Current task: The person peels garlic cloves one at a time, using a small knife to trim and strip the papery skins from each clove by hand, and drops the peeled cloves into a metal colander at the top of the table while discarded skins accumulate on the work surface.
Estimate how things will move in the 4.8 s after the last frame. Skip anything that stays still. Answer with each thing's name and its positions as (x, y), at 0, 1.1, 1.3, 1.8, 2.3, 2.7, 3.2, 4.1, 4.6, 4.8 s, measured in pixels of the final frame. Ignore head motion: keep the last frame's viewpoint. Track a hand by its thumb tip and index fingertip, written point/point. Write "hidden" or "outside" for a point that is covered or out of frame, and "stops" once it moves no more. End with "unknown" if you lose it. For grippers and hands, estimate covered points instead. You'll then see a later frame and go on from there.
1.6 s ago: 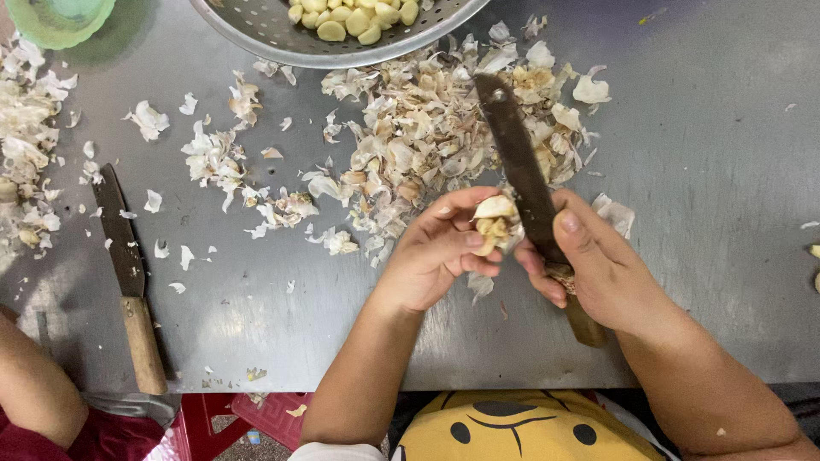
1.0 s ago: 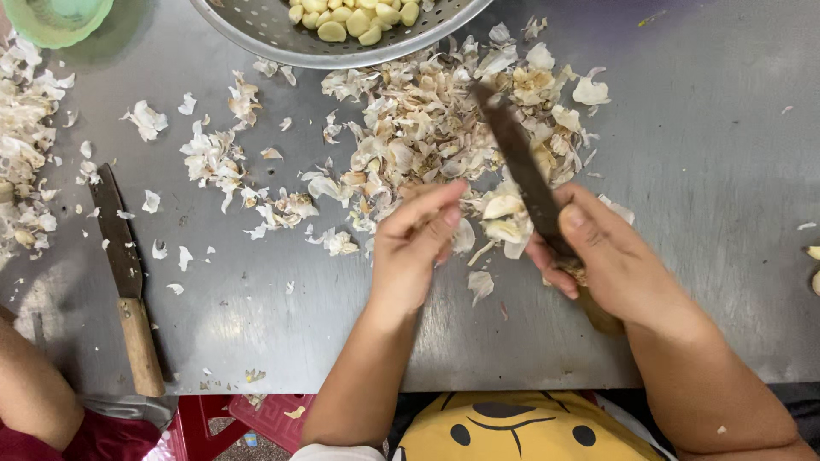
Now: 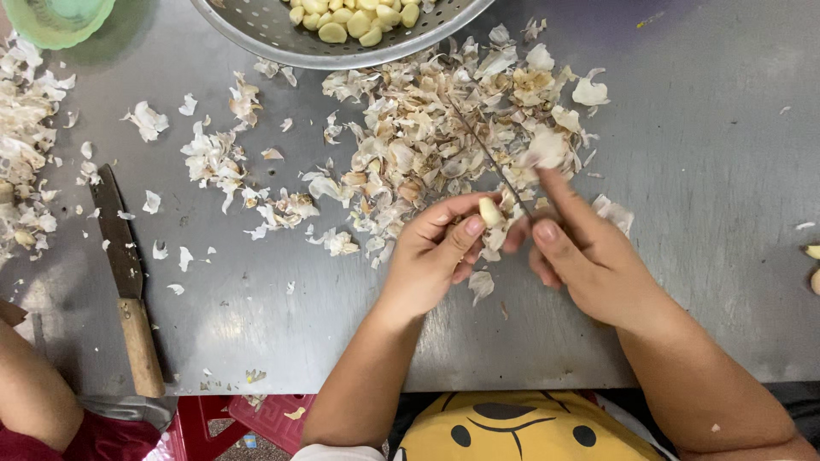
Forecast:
wooden-handled knife: (520, 205) (514, 216) (554, 183) (551, 184) (496, 226) (515, 219) (494, 218) (542, 196) (497, 229) (519, 220)
garlic clove: (489, 213) (479, 212) (470, 212) (471, 205) (476, 221) (484, 237) (479, 215) (449, 201) (478, 217) (478, 219)
left hand: (477, 225)/(489, 201) (487, 226)/(481, 203) (472, 229)/(473, 200) (465, 219)/(463, 186) (471, 230)/(466, 215) (468, 243)/(476, 222) (480, 227)/(468, 205) (452, 210)/(448, 181) (476, 228)/(474, 206) (476, 232)/(477, 206)
right hand: (544, 229)/(533, 168) (539, 241)/(499, 212) (577, 210)/(545, 176) (567, 206)/(528, 189) (530, 253)/(496, 210) (536, 239)/(503, 208) (528, 248)/(494, 207) (563, 212)/(550, 152) (529, 252)/(497, 214) (544, 225)/(510, 257)

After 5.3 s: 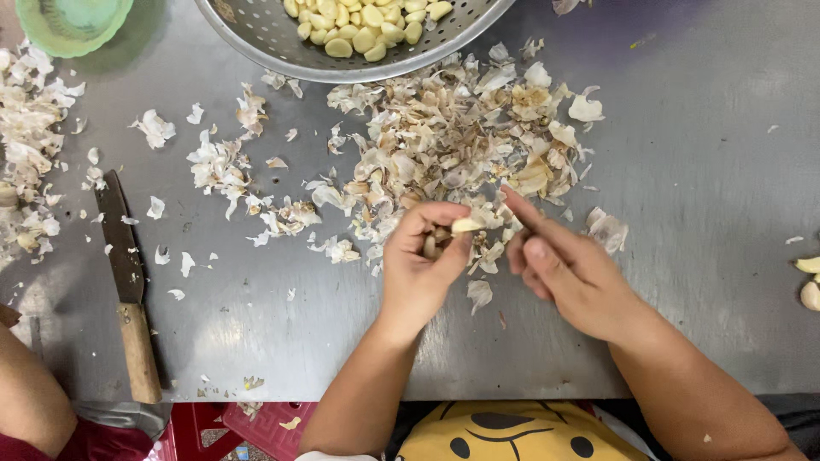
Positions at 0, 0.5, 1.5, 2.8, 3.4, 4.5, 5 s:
wooden-handled knife: (528, 230) (517, 227) (529, 215) (506, 235) (495, 241) (490, 260) (488, 258)
garlic clove: (468, 225) (480, 222) (486, 226) (478, 225) (474, 225) (472, 230) (468, 230)
left hand: (464, 239)/(460, 219) (475, 234)/(472, 219) (469, 232)/(489, 219) (471, 235)/(477, 211) (471, 237)/(465, 217) stops
right hand: (531, 245)/(507, 196) (541, 240)/(494, 227) (552, 233)/(503, 217) (529, 262)/(498, 212) (521, 265)/(496, 216) (507, 281)/(490, 216) (507, 279)/(485, 223)

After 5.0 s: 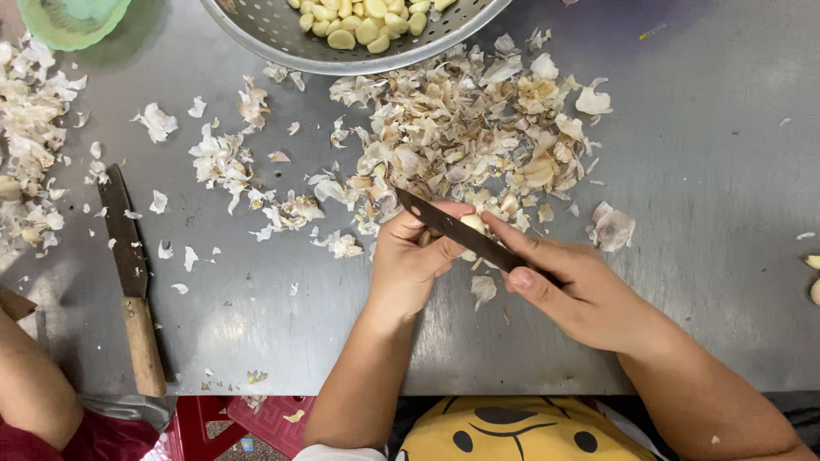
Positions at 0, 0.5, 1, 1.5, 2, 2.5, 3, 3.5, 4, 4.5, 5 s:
wooden-handled knife: (493, 254) (532, 215) (502, 238) (500, 245) (500, 243) (548, 202) (544, 207) (513, 218) (529, 225) (513, 228) (509, 238)
garlic clove: (473, 225) (478, 230) (477, 233) (476, 232) (474, 235) (422, 103) hidden hidden hidden hidden hidden
garlic clove: hidden hidden hidden hidden hidden hidden (462, 188) (494, 209) (493, 219) (483, 206) (483, 220)
left hand: (465, 237)/(465, 209) (467, 237)/(470, 214) (466, 238)/(468, 221) (463, 235)/(470, 220) (465, 235)/(465, 220) (404, 116)/(402, 92) (454, 203)/(453, 173) (488, 223)/(490, 193) (479, 225)/(481, 207) (483, 221)/(487, 191) (478, 229)/(474, 209)
right hand: (513, 275)/(490, 218) (552, 234)/(523, 194) (525, 259)/(489, 216) (530, 261)/(492, 225) (523, 264)/(492, 219) (566, 204)/(528, 226) (562, 216)/(522, 185) (536, 245)/(507, 198) (560, 233)/(515, 272) (534, 246)/(500, 201) (533, 253)/(490, 214)

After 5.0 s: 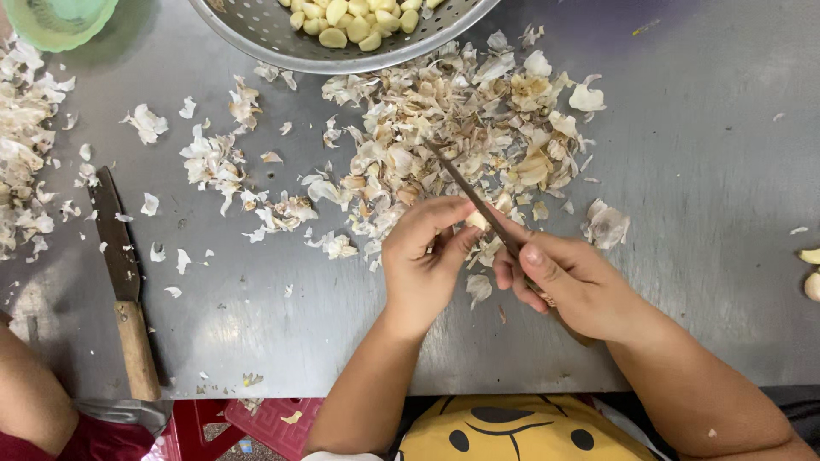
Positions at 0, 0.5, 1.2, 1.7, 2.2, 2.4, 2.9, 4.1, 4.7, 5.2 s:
wooden-handled knife: (504, 236) (501, 235) (553, 191) (511, 235) (498, 236) (508, 231) (498, 236) (507, 229) (523, 228) (521, 221)
garlic clove: (478, 219) (474, 219) (454, 204) (477, 232) (468, 220) (471, 219) hidden (472, 220) stops
left hand: (473, 227)/(468, 208) (474, 227)/(466, 207) (453, 217)/(459, 185) (475, 248)/(475, 216) (464, 229)/(475, 206) (462, 229)/(475, 205) (469, 238)/(472, 217) (468, 237)/(466, 218) (467, 231)/(469, 216) (459, 228)/(468, 214)
right hand: (528, 250)/(484, 213) (532, 249)/(484, 220) (571, 204)/(526, 214) (535, 248)/(493, 212) (522, 256)/(488, 210) (527, 246)/(496, 203) (508, 259)/(491, 205) (527, 245)/(495, 205) (535, 254)/(504, 202) (547, 233)/(496, 225)

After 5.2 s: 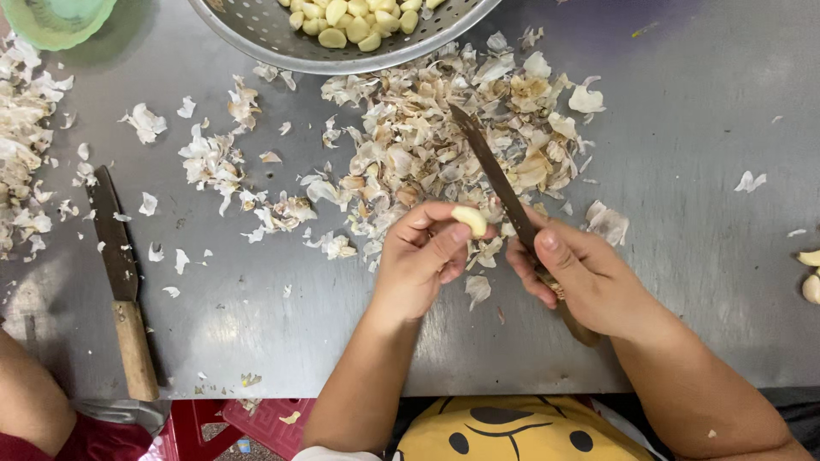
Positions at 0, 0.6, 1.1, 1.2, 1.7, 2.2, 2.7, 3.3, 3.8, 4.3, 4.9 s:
wooden-handled knife: (520, 222) (503, 238) (492, 241) (515, 226) (512, 235) (508, 243) (540, 203) (535, 194) (512, 220) (502, 241) (489, 254)
small garlic clove: hidden hidden hidden hidden hidden hidden hidden (383, 117) (468, 208) (474, 216) (482, 227)
left hand: (458, 228)/(467, 215) (472, 232)/(470, 195) (472, 235)/(468, 201) (473, 240)/(473, 203) (476, 241)/(473, 207) (470, 239)/(467, 207) (454, 222)/(467, 192) (373, 104)/(380, 75) (465, 216)/(476, 185) (469, 230)/(470, 220) (471, 253)/(466, 226)
right hand: (546, 234)/(495, 226) (512, 258)/(482, 213) (521, 260)/(495, 213) (533, 233)/(495, 252) (539, 252)/(496, 214) (534, 264)/(496, 219) (561, 218)/(524, 183) (551, 210)/(538, 157) (532, 240)/(504, 195) (518, 261)/(492, 202) (502, 276)/(489, 208)

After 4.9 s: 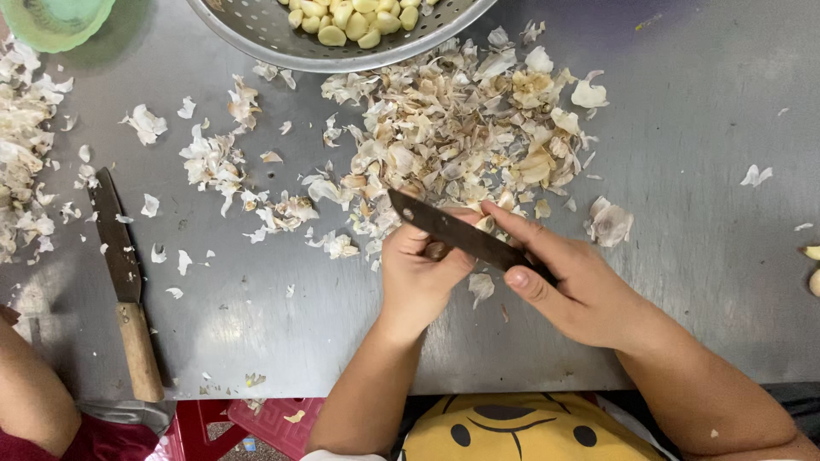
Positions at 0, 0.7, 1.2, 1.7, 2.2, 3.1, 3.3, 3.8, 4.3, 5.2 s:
wooden-handled knife: (492, 251) (512, 238) (505, 237) (505, 228) (508, 225) (512, 229) (508, 235) (504, 238) (502, 226) (489, 244)
small garlic clove: (484, 224) (493, 238) (490, 226) (482, 220) (479, 217) (473, 221) (470, 220) (471, 220) (482, 212) (478, 219)
left hand: (474, 250)/(468, 223) (478, 242)/(479, 232) (485, 237)/(478, 218) (481, 238)/(477, 210) (478, 231)/(472, 206) (474, 236)/(470, 211) (468, 233)/(462, 212) (470, 231)/(461, 215) (477, 228)/(480, 208) (469, 236)/(460, 203)
right hand: (506, 273)/(491, 205) (550, 256)/(502, 234) (534, 249)/(503, 226) (533, 239)/(502, 232) (529, 244)/(516, 178) (536, 241)/(494, 210) (524, 261)/(488, 215) (521, 259)/(485, 211) (522, 247)/(498, 205) (509, 264)/(486, 209)

